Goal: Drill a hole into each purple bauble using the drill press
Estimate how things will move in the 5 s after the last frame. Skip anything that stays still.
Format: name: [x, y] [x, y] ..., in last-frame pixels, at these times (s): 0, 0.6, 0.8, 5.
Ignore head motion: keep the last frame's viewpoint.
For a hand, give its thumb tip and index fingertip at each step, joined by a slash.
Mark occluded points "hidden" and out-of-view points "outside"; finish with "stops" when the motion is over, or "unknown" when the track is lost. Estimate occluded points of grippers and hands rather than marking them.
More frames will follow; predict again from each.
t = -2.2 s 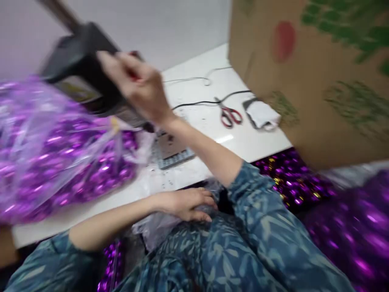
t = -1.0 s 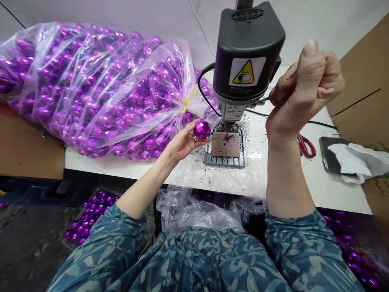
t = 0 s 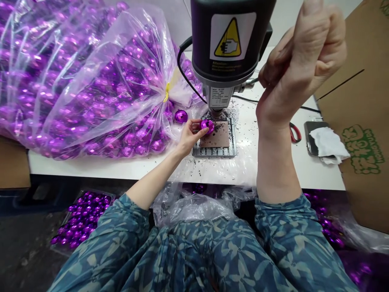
shiny purple bauble: [207, 127] [215, 131] [215, 130] hidden
shiny purple bauble: [181, 117] [181, 117] [181, 117] [207, 126]
left hand: [210, 127]/[201, 122] [218, 139]/[214, 123] [218, 138]/[214, 123] [209, 126]/[206, 117]
right hand: [329, 8]/[287, 53] [317, 3]/[280, 48] [316, 2]/[280, 48] unknown

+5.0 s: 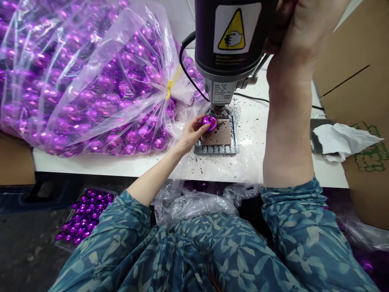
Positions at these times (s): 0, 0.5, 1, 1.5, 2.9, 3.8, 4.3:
drill press feed lever: hidden [262, 63] [260, 72] [251, 82] [261, 69] stops
shiny purple bauble: [209, 123] [215, 127] [217, 128] [217, 127] hidden hidden hidden
shiny purple bauble: hidden hidden hidden hidden hidden [169, 103] [199, 123]
left hand: [210, 123]/[208, 115] [217, 132]/[214, 120] [220, 134]/[217, 120] [221, 134]/[217, 121] [201, 153]/[205, 149] [178, 114]/[178, 105] [196, 119]/[199, 117]

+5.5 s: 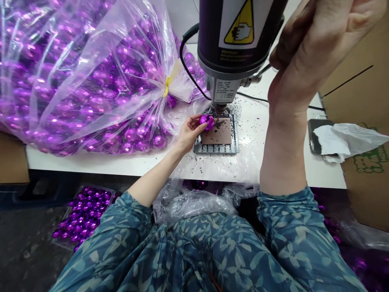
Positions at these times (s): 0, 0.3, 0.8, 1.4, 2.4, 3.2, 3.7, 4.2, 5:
drill press feed lever: [266, 69] [265, 70] [265, 69] [259, 78] [257, 90] [268, 68] hidden hidden [265, 69]
shiny purple bauble: [207, 122] [213, 124] [218, 127] [218, 127] [217, 127] [199, 192] hidden hidden hidden
shiny purple bauble: hidden hidden hidden hidden hidden hidden hidden [181, 102] [200, 124]
left hand: [208, 123]/[201, 116] [216, 129]/[209, 117] [222, 136]/[217, 120] [222, 136]/[216, 120] [221, 136]/[216, 120] [206, 201]/[206, 189] [180, 105]/[183, 103] [185, 108]/[182, 96] [194, 119]/[198, 122]
right hand: outside/[315, 20] outside/[311, 20] outside/[297, 20] [319, 33]/[279, 51] [271, 108]/[266, 124] outside unknown

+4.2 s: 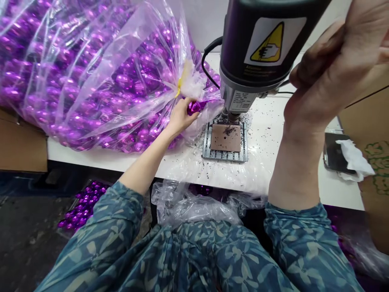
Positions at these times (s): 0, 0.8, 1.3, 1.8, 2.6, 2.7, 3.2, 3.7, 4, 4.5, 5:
drill press feed lever: hidden [285, 84] [286, 85] [286, 85] [277, 95] [277, 96] [277, 99] [280, 91] [287, 82] stops
shiny purple bauble: [194, 108] [211, 130] [219, 132] [227, 134] [228, 134] [228, 134] [227, 134] [227, 134] [219, 164] hidden hidden
left hand: [197, 114]/[195, 102] [206, 125]/[209, 128] [220, 134]/[217, 126] [228, 142]/[225, 127] [229, 142]/[227, 127] [229, 142]/[227, 127] [229, 142]/[226, 127] [228, 142]/[226, 127] [224, 173]/[221, 163] [196, 121]/[203, 120] [190, 121]/[193, 113]

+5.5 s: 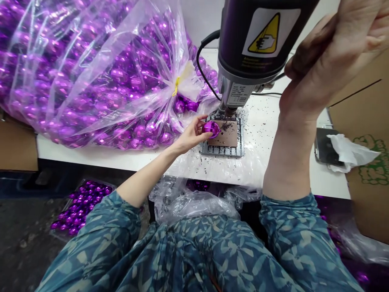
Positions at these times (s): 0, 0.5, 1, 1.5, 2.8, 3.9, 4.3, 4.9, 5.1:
drill press feed lever: [280, 76] [280, 77] [280, 78] [273, 87] [282, 76] [282, 75] [280, 78] stops
shiny purple bauble: [211, 130] [219, 128] [224, 130] [224, 129] [209, 172] hidden hidden hidden hidden
shiny purple bauble: hidden hidden hidden hidden hidden [209, 120] [212, 122] [221, 127] [224, 130]
left hand: [212, 132]/[211, 117] [220, 136]/[220, 122] [225, 139]/[223, 123] [226, 139]/[224, 123] [217, 181]/[217, 168] [205, 117]/[204, 110] [213, 122]/[208, 115] [223, 130]/[221, 119] [226, 136]/[224, 122]
right hand: outside/[332, 23] outside/[331, 20] outside/[326, 20] [330, 64]/[290, 101] outside/[324, 15] outside/[331, 12] outside/[332, 21] outside/[330, 39] outside/[332, 38]

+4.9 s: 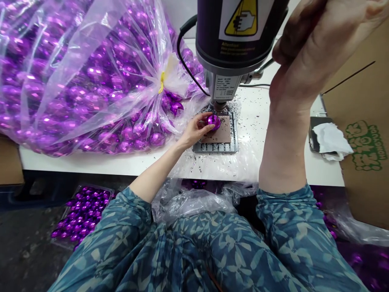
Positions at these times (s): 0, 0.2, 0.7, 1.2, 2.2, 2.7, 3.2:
drill press feed lever: [267, 65] [267, 65] [267, 65] [265, 70] [260, 81] [261, 79] hidden
shiny purple bauble: [213, 122] [216, 125] [213, 122] [217, 125] [217, 125] [218, 124] [193, 193]
left hand: [215, 125]/[213, 114] [218, 132]/[216, 117] [214, 127]/[212, 115] [218, 132]/[216, 118] [218, 133]/[216, 118] [219, 132]/[216, 118] [206, 172]/[199, 166]
right hand: outside/[320, 12] outside/[322, 11] outside/[319, 28] outside/[296, 15] [287, 83]/[274, 111] [303, 62]/[280, 100] unknown

